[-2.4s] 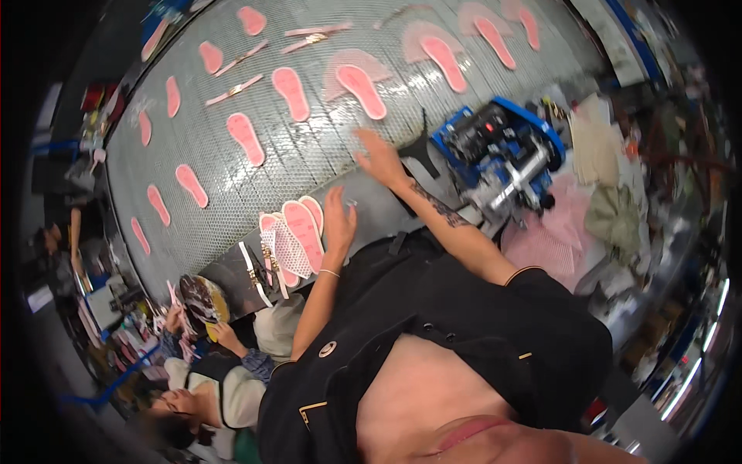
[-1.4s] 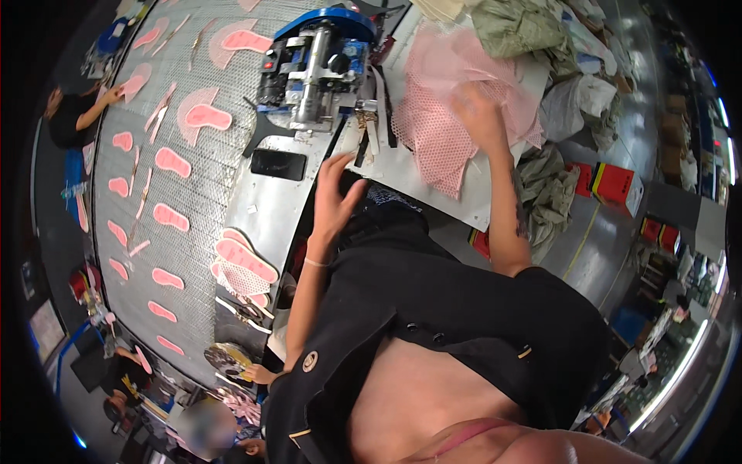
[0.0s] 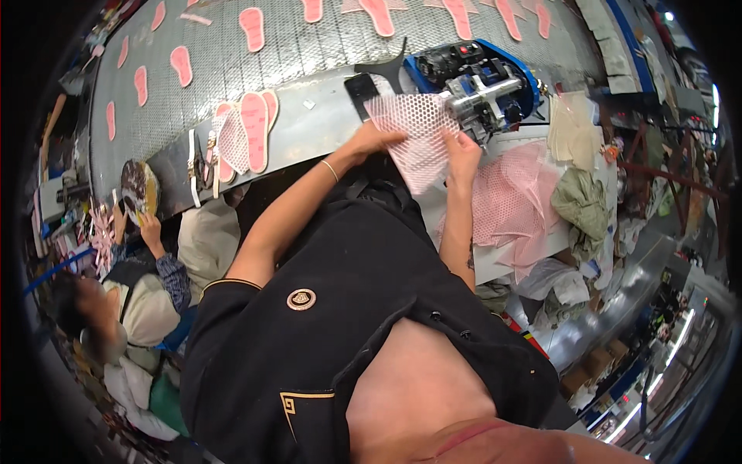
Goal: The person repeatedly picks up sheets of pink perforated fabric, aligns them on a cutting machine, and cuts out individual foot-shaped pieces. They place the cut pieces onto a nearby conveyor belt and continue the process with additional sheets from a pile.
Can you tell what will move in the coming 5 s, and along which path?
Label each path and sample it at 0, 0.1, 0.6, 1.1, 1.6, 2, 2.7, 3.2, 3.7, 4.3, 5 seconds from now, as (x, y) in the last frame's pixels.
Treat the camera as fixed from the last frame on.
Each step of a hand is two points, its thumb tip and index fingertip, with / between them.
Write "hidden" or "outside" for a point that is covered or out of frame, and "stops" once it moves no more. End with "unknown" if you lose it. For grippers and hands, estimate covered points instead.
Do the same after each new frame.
pink perforated fabric piece: (415, 135) (415, 136) (386, 95) (372, 102) (314, 81) (290, 67) (269, 88) (280, 82) (269, 75) (284, 37) (341, 3)
pink insole: (312, 8) (312, 8) (312, 8) (312, 8) (312, 8) (312, 8) (312, 8) (312, 8) (312, 8) outside (375, 18)
left hand: (405, 134)/(404, 132) (411, 150)/(413, 153) (382, 112)/(391, 125) (329, 100)/(348, 72) (255, 74)/(265, 44) (235, 57)/(246, 32) (234, 81)/(244, 67) (253, 77)/(260, 64) (260, 74)/(258, 53) (289, 38)/(285, 23) (333, 31)/(333, 10)
right hand: (443, 132)/(441, 130) (448, 133)/(446, 132) (438, 134)/(434, 135) (383, 120)/(397, 80) (332, 77)/(349, 35) (351, 41)/(335, 14) (324, 29)/(318, 31) (338, 13)/(323, 38) (354, 50)/(357, 44) (345, 4)/outside (365, 43)/(380, 31)

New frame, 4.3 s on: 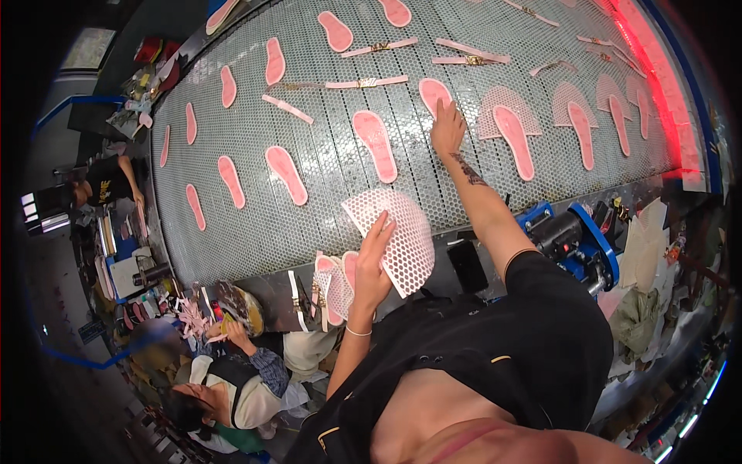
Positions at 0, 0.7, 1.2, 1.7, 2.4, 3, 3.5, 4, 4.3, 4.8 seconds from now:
pink perforated fabric piece: (394, 238) (434, 123) (453, 113) stops
pink perforated fabric piece: hidden hidden hidden hidden (580, 355) (586, 377) (527, 372) (520, 352) (516, 331) (510, 324)
pink insole: (437, 101) (481, 176) (435, 152) (479, 172) stops
left hand: (402, 251)/(394, 223) (431, 173)/(429, 143) (378, 260)/(370, 243) (427, 272)/(422, 274) (456, 313)/(456, 303) (507, 347)/(511, 338) (532, 342)/(531, 339) (525, 311)/(524, 318) (513, 300)/(512, 302) (507, 318)/(507, 331)
right hand: (437, 119)/(442, 98) (468, 201)/(484, 186) (429, 184)/(444, 164) (483, 328)/(479, 328) (566, 357)/(574, 364) (572, 377)/(573, 370) (531, 370)/(535, 357) (526, 353)/(525, 345) (531, 328)/(528, 320) (540, 316)/(542, 311)

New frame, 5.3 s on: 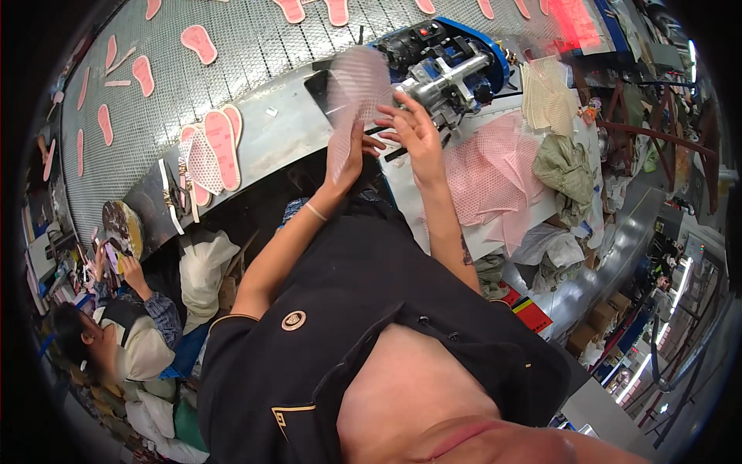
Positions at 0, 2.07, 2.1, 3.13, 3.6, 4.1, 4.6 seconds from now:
pink perforated fabric piece: (357, 99) outside (263, 0) outside stops
pink insole: (290, 8) (317, 13) (320, 15) (297, 8) stops
left hand: (363, 123)/(370, 114) (274, 17)/(265, 7) (276, 20)/(269, 7) (247, 102)/(248, 106) (275, 118)/(277, 119) (331, 163)/(336, 155) (370, 176)/(377, 169)
right hand: (401, 118)/(397, 99) (321, 28)/(339, 6) (324, 31)/(345, 10) (314, 135)/(311, 128) (406, 188)/(408, 181) (497, 221)/(511, 220) (496, 225)/(499, 226)

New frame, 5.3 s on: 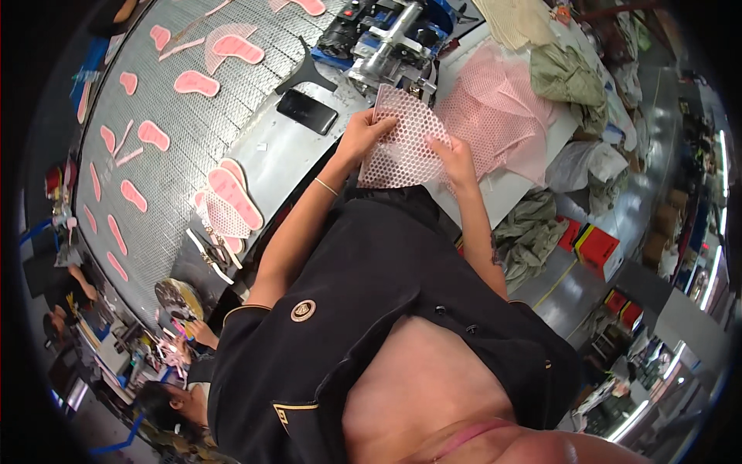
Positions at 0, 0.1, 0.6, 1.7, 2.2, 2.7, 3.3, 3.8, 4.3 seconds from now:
pink perforated fabric piece: (401, 144) (397, 141) (377, 114) (352, 130) (258, 152) (203, 163) (170, 128) (199, 73) (211, 53)
pink insole: (196, 84) (196, 84) (196, 84) (196, 84) (196, 84) (196, 84) (204, 62) (229, 49) (186, 70)
left hand: (392, 116)/(399, 121) (387, 109)/(395, 118) (360, 88)/(367, 95) (336, 137)/(321, 116) (240, 175)/(221, 155) (207, 166)/(192, 150) (176, 127)/(168, 118) (211, 86)/(199, 75) (224, 150)/(220, 147)
right hand: (432, 137)/(427, 134) (427, 142)/(422, 140) (404, 108)/(398, 110) (389, 80)/(346, 89) (324, 78)/(269, 102) (254, 101)/(267, 87) (223, 68)/(212, 49) (240, 64)/(246, 34) (205, 88)/(198, 60)

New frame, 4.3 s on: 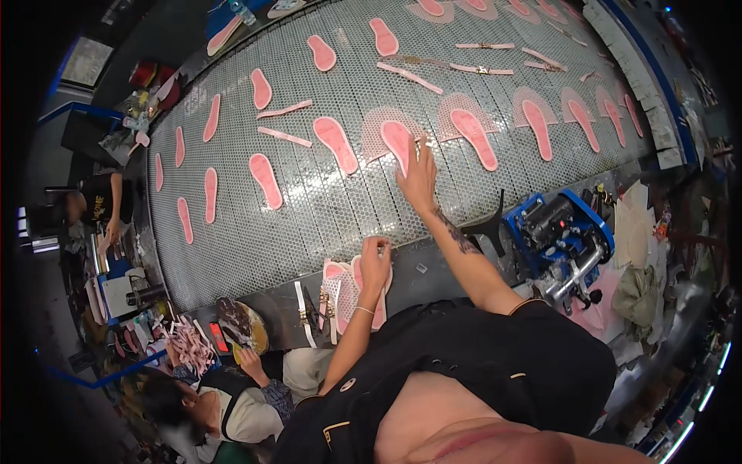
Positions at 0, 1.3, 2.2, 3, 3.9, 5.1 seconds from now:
pink perforated fabric piece: hidden (580, 339) (554, 328) (527, 302) (503, 278) (460, 331)
pink insole: (399, 145) (446, 156) stops
left hand: (388, 247)/(383, 240) (492, 319)/(492, 315) (548, 317)/(548, 320) (534, 282)/(532, 286) (504, 292)/(514, 294) (448, 356)/(455, 340)
right hand: (399, 172)/(412, 142) (572, 332)/(580, 338) (550, 362)/(554, 350) (543, 322)/(537, 316) (544, 299)/(532, 297) (553, 330)/(510, 316)

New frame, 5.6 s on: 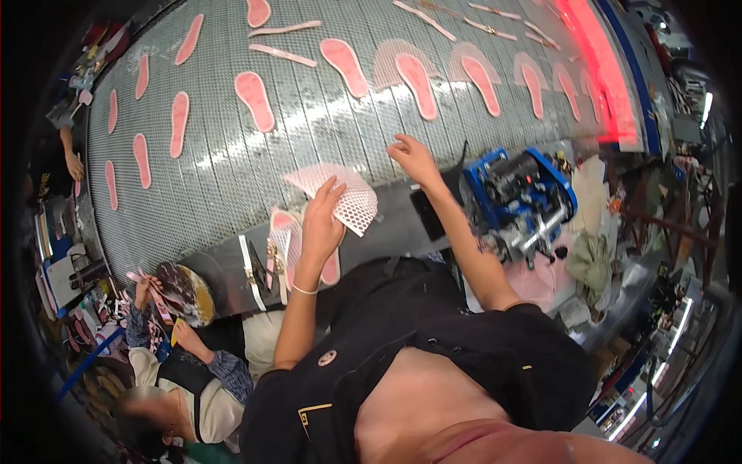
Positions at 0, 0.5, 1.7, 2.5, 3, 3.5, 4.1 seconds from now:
pink perforated fabric piece: (339, 195) (291, 97) (360, 78) stops
pink perforated fabric piece: hidden hidden hidden (529, 295) (552, 296) (519, 288) (489, 281)
pink insole: (344, 66) (340, 59) (364, 104) stops
left hand: (343, 210)/(345, 186) (321, 109)/(284, 86) (358, 212)/(354, 198) (446, 278)/(436, 278) (497, 304)/(494, 301) (503, 304)/(515, 277) (492, 256)/(489, 261)
right hand: (388, 151)/(397, 137) (348, 86)/(362, 57) (401, 248)/(398, 235) (520, 294)/(518, 298) (543, 306)/(539, 305) (501, 298)/(501, 290) (498, 299)/(495, 294)

